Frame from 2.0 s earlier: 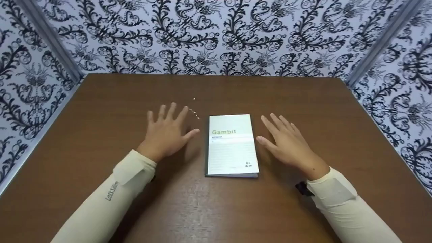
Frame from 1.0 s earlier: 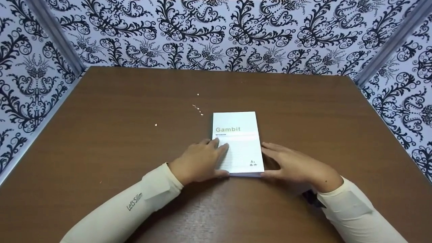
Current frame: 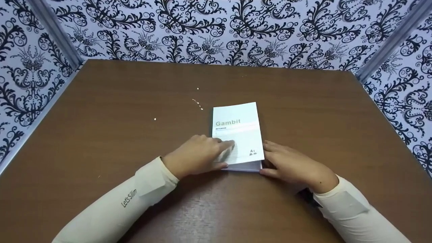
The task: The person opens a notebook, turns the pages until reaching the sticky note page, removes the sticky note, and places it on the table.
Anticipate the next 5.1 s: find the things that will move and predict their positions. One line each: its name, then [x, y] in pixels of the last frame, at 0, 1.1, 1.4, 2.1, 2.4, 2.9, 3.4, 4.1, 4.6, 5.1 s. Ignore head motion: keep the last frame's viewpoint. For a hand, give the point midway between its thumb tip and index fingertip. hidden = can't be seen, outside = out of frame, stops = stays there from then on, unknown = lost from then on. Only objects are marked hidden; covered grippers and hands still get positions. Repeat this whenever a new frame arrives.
white Gambit notebook: [237, 137] [236, 136] [234, 136] [234, 138] [229, 136] [223, 136] [216, 136] [210, 137] stops
left hand: [230, 159] [241, 147] [241, 145] [227, 137] [218, 132] [206, 129] [202, 132] [211, 154] [212, 161] [216, 159]

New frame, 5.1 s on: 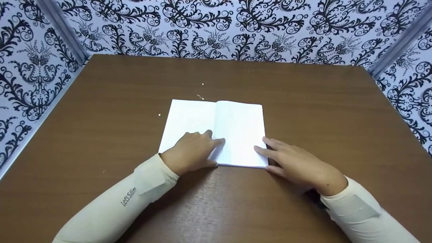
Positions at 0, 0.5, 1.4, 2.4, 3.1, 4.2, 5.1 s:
left hand: [220, 156] [225, 154] [224, 152] [219, 154] [221, 148] [230, 126] [205, 118]

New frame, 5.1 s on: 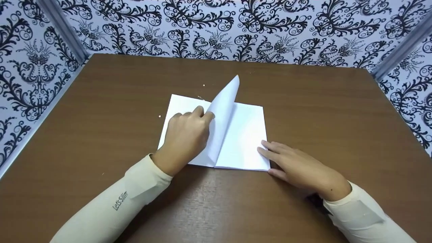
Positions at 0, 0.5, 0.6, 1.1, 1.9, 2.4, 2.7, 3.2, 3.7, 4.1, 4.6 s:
left hand: [206, 121] [189, 126] [188, 127] [179, 135] [174, 143] [178, 145] [184, 145] [201, 147] [222, 151] [239, 156] [237, 155]

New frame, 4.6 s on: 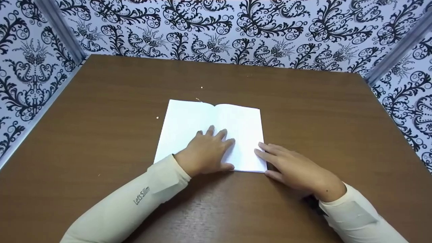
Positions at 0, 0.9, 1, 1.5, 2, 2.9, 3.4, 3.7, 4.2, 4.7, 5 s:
left hand: [235, 156] [233, 158] [233, 158] [231, 156] [231, 155] [232, 150] [241, 136] [239, 128] [220, 118] [203, 119] [197, 121]

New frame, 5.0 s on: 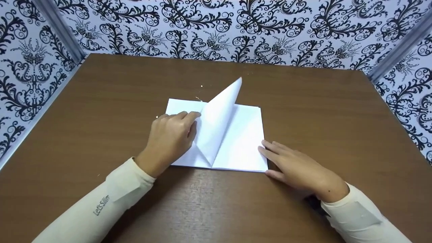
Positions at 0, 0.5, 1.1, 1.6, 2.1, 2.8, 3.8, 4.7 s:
left hand: [196, 120] [184, 125] [175, 134] [168, 145] [166, 147] [167, 152] [178, 147] [225, 146]

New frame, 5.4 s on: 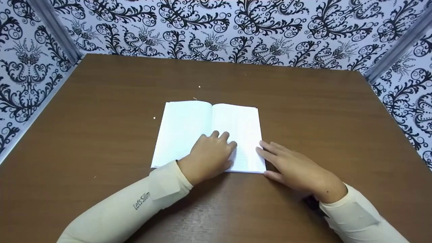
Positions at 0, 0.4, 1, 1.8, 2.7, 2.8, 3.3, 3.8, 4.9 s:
left hand: [232, 154] [232, 160] [232, 164] [231, 159] [233, 149] [235, 145] [235, 125] [224, 119] [173, 131]

